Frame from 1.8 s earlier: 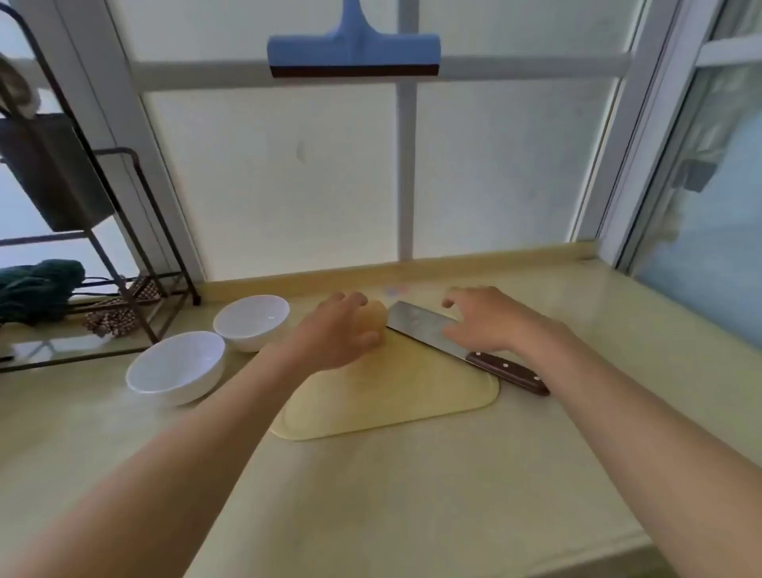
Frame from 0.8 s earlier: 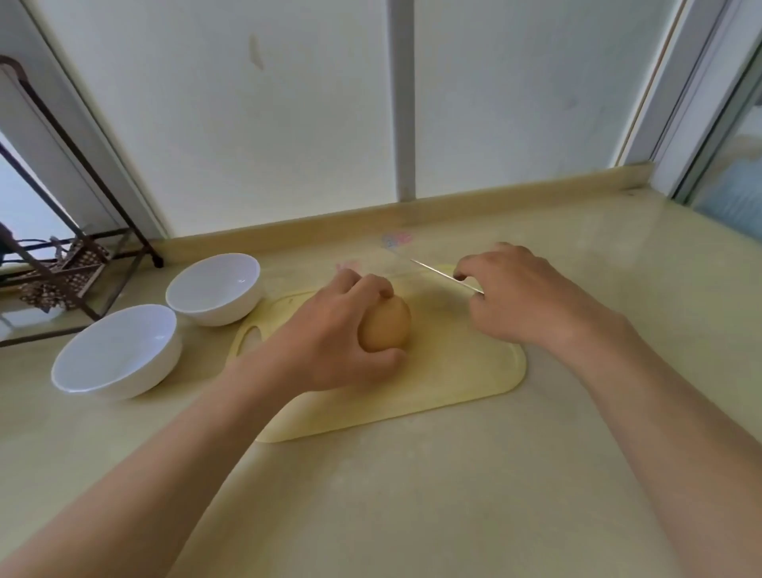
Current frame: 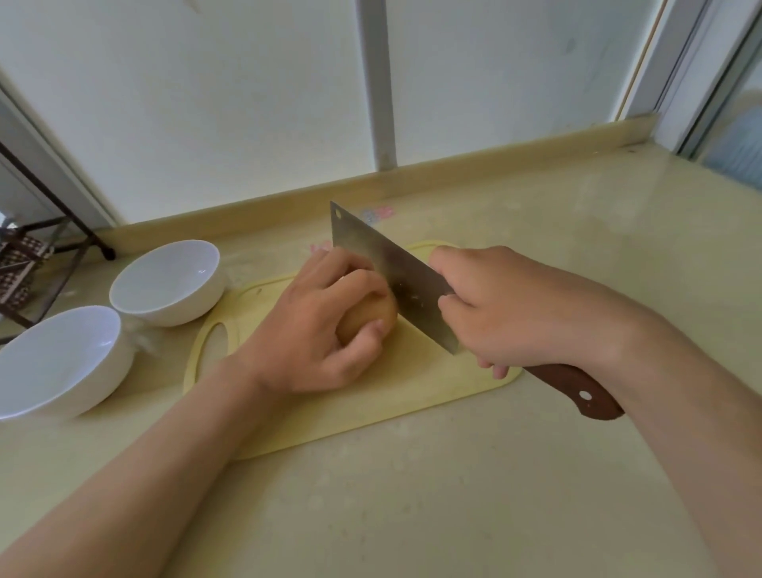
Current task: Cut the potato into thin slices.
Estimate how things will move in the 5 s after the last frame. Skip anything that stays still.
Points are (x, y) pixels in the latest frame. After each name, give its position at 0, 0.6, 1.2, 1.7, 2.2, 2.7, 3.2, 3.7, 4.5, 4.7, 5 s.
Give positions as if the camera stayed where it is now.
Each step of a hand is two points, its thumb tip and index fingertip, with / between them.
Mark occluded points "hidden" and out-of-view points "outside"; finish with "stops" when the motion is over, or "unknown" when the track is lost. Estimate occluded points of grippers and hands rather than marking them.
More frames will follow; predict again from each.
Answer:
steel cleaver with brown wooden handle: (413, 286) (403, 260) (393, 261) (398, 285) (396, 267) (396, 259) (387, 261) (394, 263) (392, 286) (393, 275) (393, 253)
left hand: (383, 318)/(387, 293) (383, 310)/(387, 301) (383, 303)/(382, 298) (381, 310)/(383, 306) (378, 305)/(373, 289) stops
right hand: (449, 286)/(453, 301) (446, 259)/(435, 264) (432, 253)/(427, 264) (425, 286)/(427, 295) (438, 273)/(436, 282) (437, 255)/(422, 266) (436, 245)/(399, 275) (443, 247)/(429, 255) (415, 286)/(420, 294) (429, 277)/(428, 283) (442, 251)/(428, 261)

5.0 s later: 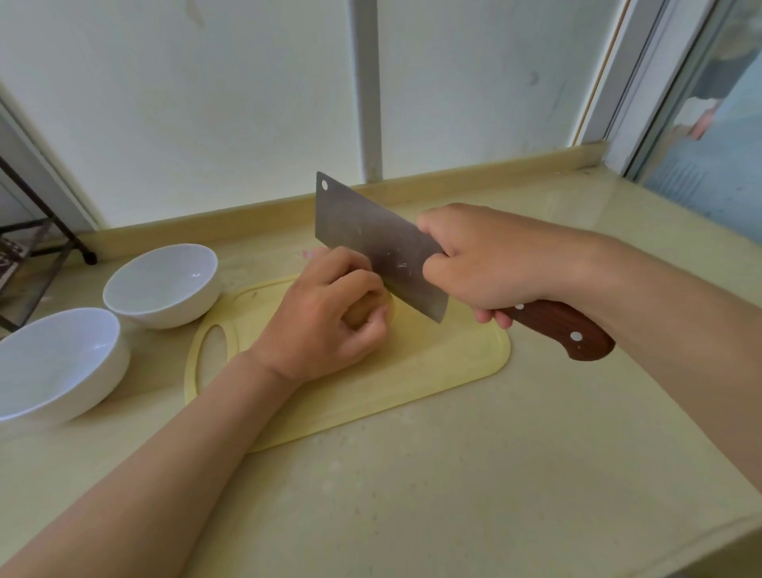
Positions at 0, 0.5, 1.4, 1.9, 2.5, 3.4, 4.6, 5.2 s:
steel cleaver with brown wooden handle: (398, 254) (398, 254) (400, 264) (391, 261) (384, 281) (389, 254) (390, 266) (385, 283)
left hand: (380, 300)/(375, 292) (380, 299)/(375, 296) (377, 297)/(374, 290) (377, 295)/(374, 286) (381, 294)/(378, 287) (374, 281)/(374, 287) (368, 284)/(370, 288) (366, 293)/(370, 289)
right hand: (439, 253)/(430, 260) (435, 253)/(429, 266) (434, 261)/(432, 264) (424, 261)/(429, 274) (409, 290)/(406, 294) (426, 258)/(427, 265) (422, 262)/(419, 272) (410, 291)/(407, 296)

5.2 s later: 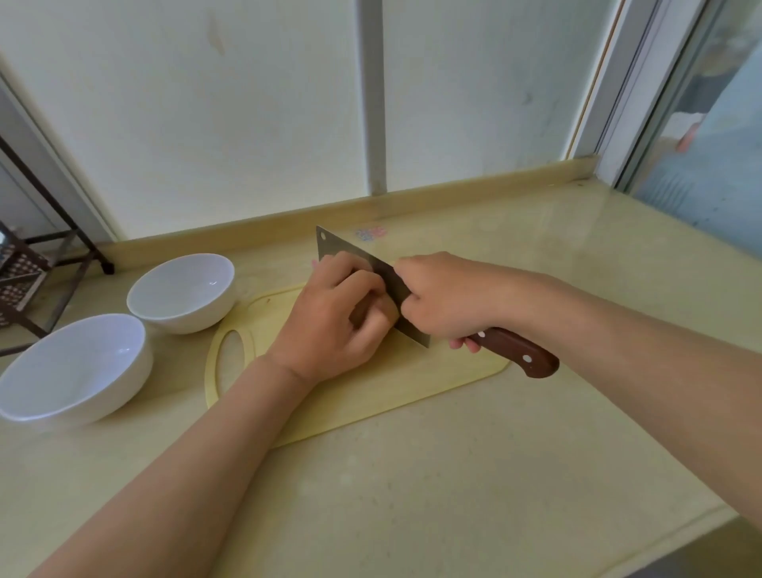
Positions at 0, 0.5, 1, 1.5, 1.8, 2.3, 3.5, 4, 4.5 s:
steel cleaver with brown wooden handle: (394, 288) (391, 261) (390, 254) (391, 257) (403, 265) (405, 264) (406, 270) (390, 277) (386, 289)
right hand: (418, 295)/(415, 300) (422, 264)/(421, 269) (427, 255)/(431, 262) (427, 259)/(431, 267) (442, 264)/(446, 273) (447, 264)/(442, 272) (445, 268)/(455, 277) (420, 277)/(422, 284) (410, 299)/(406, 306)

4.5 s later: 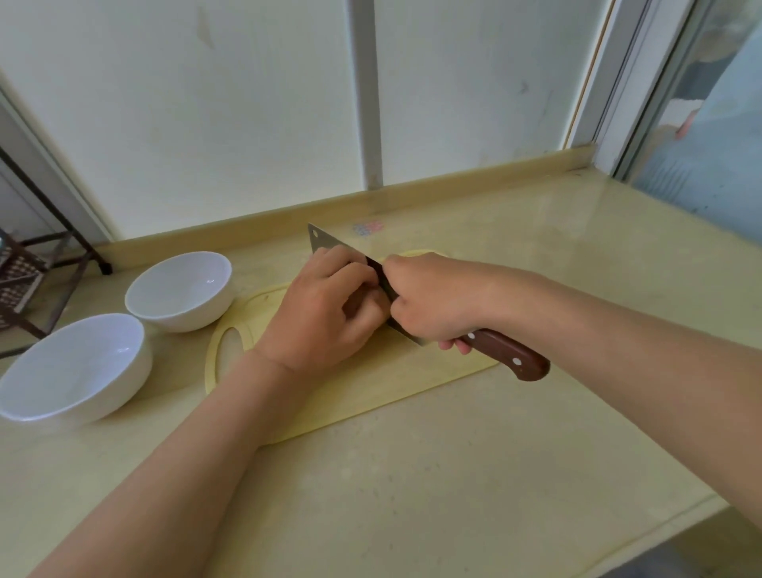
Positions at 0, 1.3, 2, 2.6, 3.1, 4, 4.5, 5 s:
steel cleaver with brown wooden handle: (383, 282) (388, 261) (391, 247) (392, 249) (393, 251) (396, 255) (385, 268) (381, 274)
left hand: (371, 291)/(373, 283) (354, 325)/(373, 292) (363, 324)/(374, 293) (363, 322)/(374, 290) (363, 321)/(375, 289) (362, 321)/(374, 292) (361, 317)/(373, 287) (358, 314)/(375, 295)
right hand: (407, 293)/(404, 300) (425, 273)/(427, 277) (433, 256)/(418, 256) (436, 255)/(431, 263) (435, 254)/(437, 264) (419, 263)/(427, 284) (416, 277)/(412, 285) (408, 283)/(402, 288)

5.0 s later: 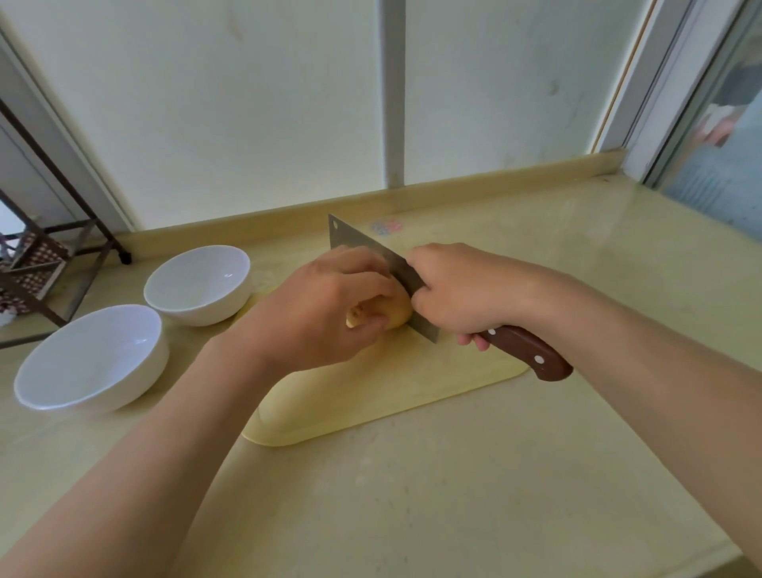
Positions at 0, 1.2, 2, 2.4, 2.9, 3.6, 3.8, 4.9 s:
steel cleaver with brown wooden handle: (402, 277) (410, 252) (406, 259) (396, 259) (399, 285) (406, 250) (407, 245) (406, 256)
left hand: (377, 317)/(395, 297) (386, 317)/(394, 295) (382, 319)/(388, 293) (378, 314)/(381, 290) (380, 309)/(383, 287) (379, 318)/(389, 295) stops
right hand: (430, 287)/(423, 291) (452, 257)/(451, 263) (450, 263)/(454, 272) (439, 262)/(444, 274) (426, 299)/(425, 304) (446, 253)/(446, 262) (448, 248)/(451, 258) (449, 265)/(450, 279)

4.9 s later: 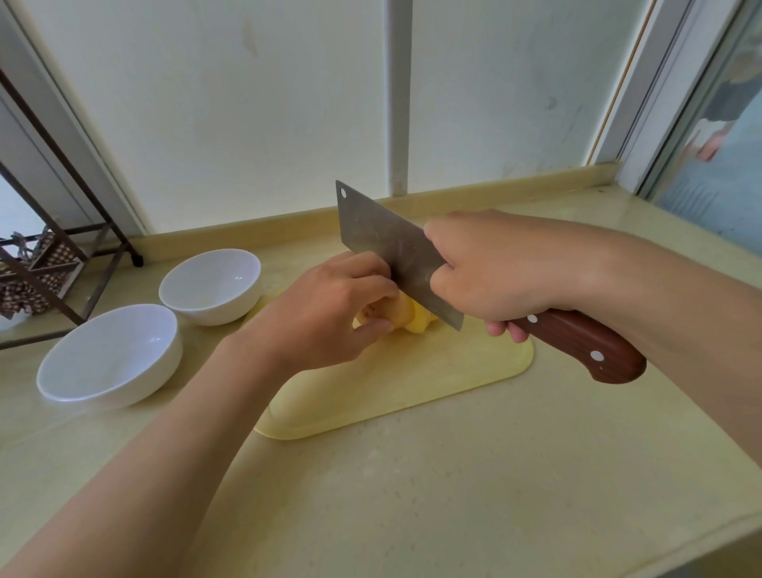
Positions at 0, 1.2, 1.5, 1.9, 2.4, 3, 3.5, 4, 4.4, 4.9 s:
steel cleaver with brown wooden handle: (413, 260) (405, 293) (411, 280) (408, 253) (403, 254) (413, 264) (405, 263) (396, 268) (389, 280) (394, 300)
left hand: (384, 320)/(393, 299) (382, 315)/(389, 293) (385, 314)/(390, 296) (381, 318)/(390, 301) (378, 318)/(389, 303) (379, 317)/(387, 300) (369, 315)/(386, 299) (371, 315)/(385, 297) (366, 319)/(379, 303) (366, 316)/(378, 307)
right hand: (454, 269)/(454, 282) (428, 307)/(430, 310) (441, 288)/(439, 292) (447, 259)/(450, 267) (445, 262)/(451, 272) (452, 274)/(452, 286) (447, 271)/(451, 285) (436, 273)/(441, 285) (422, 292)/(423, 298) (421, 309)/(414, 314)

